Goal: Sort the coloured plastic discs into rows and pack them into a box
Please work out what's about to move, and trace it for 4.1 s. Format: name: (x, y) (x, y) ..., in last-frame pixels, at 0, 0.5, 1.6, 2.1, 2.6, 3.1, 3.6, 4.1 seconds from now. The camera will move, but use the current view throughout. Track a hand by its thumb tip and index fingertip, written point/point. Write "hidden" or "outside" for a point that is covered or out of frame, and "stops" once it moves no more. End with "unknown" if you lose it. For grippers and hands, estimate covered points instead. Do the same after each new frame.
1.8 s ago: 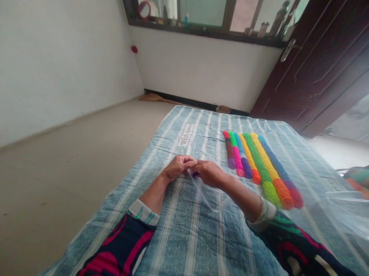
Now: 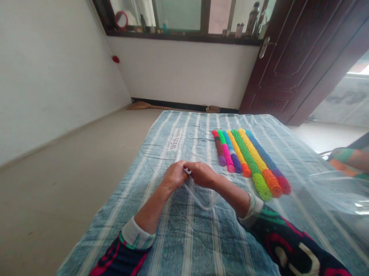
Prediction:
clear plastic box: (202, 189) (199, 175) (200, 170) (200, 169) (201, 170) (198, 174) (198, 176) (198, 177)
stack of purple discs: (187, 172) (182, 165) hidden hidden (182, 169) stops
stack of purple discs: (222, 161) (222, 161) (221, 159) (222, 161) (223, 159) (190, 170) (185, 170) (185, 169)
left hand: (185, 175)/(187, 172) (182, 169)/(183, 163) (182, 164)/(180, 158) (182, 162)/(180, 157) (184, 161)/(182, 159) (182, 159)/(182, 161) (180, 162)/(182, 162) (181, 162)/(182, 163)
right hand: (193, 175)/(184, 171) (218, 177)/(216, 171) (222, 164)/(220, 159) (224, 162)/(222, 161) (225, 161)/(224, 161) (191, 172)/(188, 170) (189, 171)/(184, 170) (187, 173)/(180, 167)

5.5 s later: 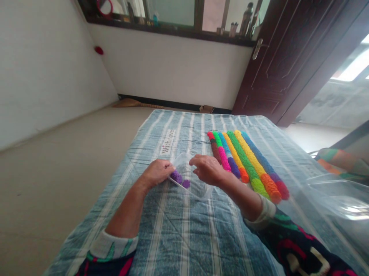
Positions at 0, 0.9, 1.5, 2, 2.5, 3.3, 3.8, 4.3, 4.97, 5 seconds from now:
left hand: (176, 168)/(170, 176) (180, 175)/(178, 158) (178, 176)/(177, 157) stops
right hand: (195, 171)/(191, 168) (183, 178)/(181, 179) (180, 177)/(178, 174) (219, 161)/(215, 154) (218, 163)/(216, 156) (218, 163)/(216, 155) (218, 164)/(215, 155) (217, 163)/(215, 155) (223, 174)/(221, 173) (223, 175)/(222, 174)

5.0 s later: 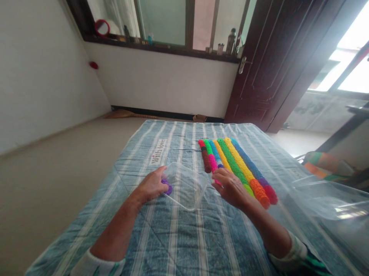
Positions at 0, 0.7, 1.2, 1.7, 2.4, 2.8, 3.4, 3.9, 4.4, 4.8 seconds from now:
left hand: (165, 187)/(166, 167) (167, 188)/(169, 168) (168, 189)/(169, 169) (168, 190)/(172, 173) (167, 189)/(170, 168) stops
right hand: (214, 184)/(212, 183) (216, 193)/(214, 196) (214, 194)/(212, 199) (213, 184)/(210, 186) (212, 186)/(211, 190) (213, 185)/(211, 189) (210, 189)/(210, 197) stops

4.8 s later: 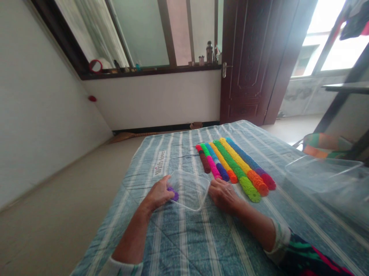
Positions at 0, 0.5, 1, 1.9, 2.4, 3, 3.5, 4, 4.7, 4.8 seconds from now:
clear plastic box: (189, 190) (190, 191) (191, 192) (191, 193) (191, 194) (191, 199) (193, 199) (193, 198) (191, 198) (190, 198)
stack of purple discs: (171, 189) (171, 190) (172, 191) (172, 192) (172, 192) (170, 196) stops

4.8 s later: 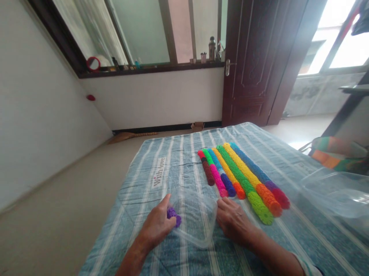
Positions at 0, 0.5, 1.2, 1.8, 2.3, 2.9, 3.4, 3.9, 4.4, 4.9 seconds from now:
right hand: (220, 214)/(219, 221) (217, 212)/(217, 219) (217, 212)/(217, 217) (218, 212)/(219, 219) (217, 212)/(218, 218) (217, 212)/(218, 218) (217, 212)/(218, 217) (217, 211)/(217, 216) (221, 210)/(222, 217) (188, 226)/(182, 215)

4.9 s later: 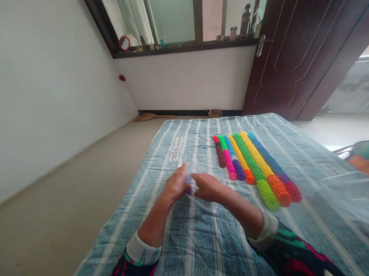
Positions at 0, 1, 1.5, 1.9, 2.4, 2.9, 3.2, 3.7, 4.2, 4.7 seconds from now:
clear plastic box: (206, 188) (203, 192) (200, 191) (199, 189) (196, 188) (197, 188) (196, 188) (197, 188) (196, 188) (201, 186)
stack of purple discs: (187, 182) (184, 180) (183, 179) (182, 179) (183, 178) (181, 177) hidden hidden hidden (182, 180)
stack of purple discs: (189, 190) (188, 186) (186, 185) (186, 185) (185, 185) (184, 184) (184, 181) (184, 181) (183, 182) (186, 187)
right hand: (195, 192)/(191, 184) (188, 189)/(185, 186) (187, 188)/(185, 184) (188, 187)/(182, 179) (184, 183)/(180, 180) (183, 185)/(178, 179) (182, 186)/(178, 180) (183, 186)/(177, 180) (182, 186)/(175, 178) (207, 165)/(202, 159)

